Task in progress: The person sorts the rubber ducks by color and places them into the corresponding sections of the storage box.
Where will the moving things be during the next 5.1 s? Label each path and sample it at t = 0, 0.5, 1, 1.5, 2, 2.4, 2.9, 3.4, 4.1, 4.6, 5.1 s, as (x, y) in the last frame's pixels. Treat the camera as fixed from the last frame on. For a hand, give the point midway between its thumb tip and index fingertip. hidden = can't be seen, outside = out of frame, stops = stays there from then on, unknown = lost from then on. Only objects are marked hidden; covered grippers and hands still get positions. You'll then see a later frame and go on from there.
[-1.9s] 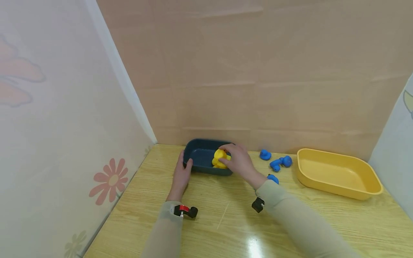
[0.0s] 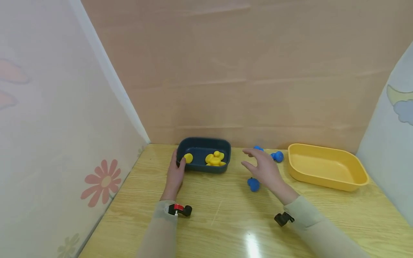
yellow plastic tray: (328, 167) (328, 167) (328, 167) (328, 167) (328, 167) (328, 167) (328, 167) (328, 167) (321, 164) (313, 162) (312, 163)
left hand: (181, 154) (180, 154) (187, 152) (205, 153) (227, 160) (243, 166) (255, 173) (257, 179) (257, 182) stops
right hand: (247, 158) (263, 162) (280, 166) (301, 168) (326, 168) (346, 169) (367, 172) (372, 176) (365, 171) (355, 169) (353, 169)

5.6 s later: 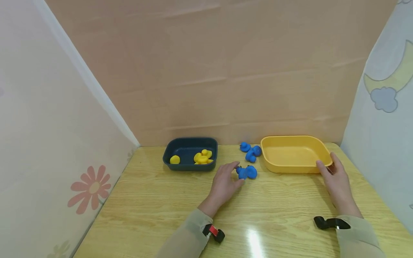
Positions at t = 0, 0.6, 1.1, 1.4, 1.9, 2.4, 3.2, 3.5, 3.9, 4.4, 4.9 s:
blue rubber duck: (241, 173) (254, 164) (265, 159) (270, 157) (271, 156) (275, 163) stops
left hand: (246, 173) (258, 162) (270, 158) (274, 156) (275, 156) (270, 157) (256, 164) (257, 167) stops

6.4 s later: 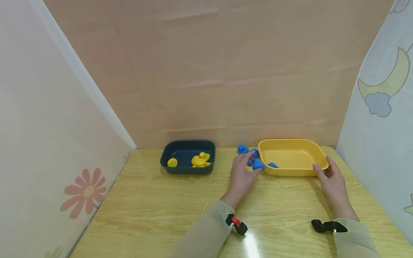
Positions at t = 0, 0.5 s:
blue rubber duck: (257, 165) (265, 160)
left hand: (263, 161) (271, 156)

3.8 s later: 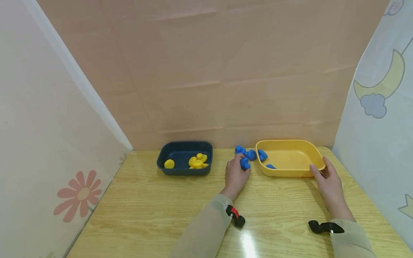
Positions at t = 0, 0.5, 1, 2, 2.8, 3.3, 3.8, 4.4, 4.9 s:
blue rubber duck: (245, 164) (243, 163) (244, 163) (263, 156) (268, 159) (283, 153) stops
left hand: (251, 164) (249, 163) (249, 163) (270, 158) (273, 157) (266, 156) (257, 155) (253, 156) (257, 156)

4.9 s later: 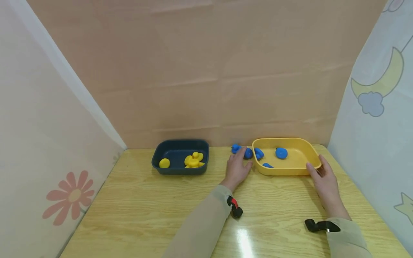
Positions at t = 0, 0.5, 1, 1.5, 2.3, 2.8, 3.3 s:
blue rubber duck: (248, 153) (248, 157) (248, 159) (248, 160) (246, 162) (248, 159) (260, 157)
left hand: (253, 154) (253, 157) (252, 159) (251, 161) (248, 164) (251, 161) (263, 160)

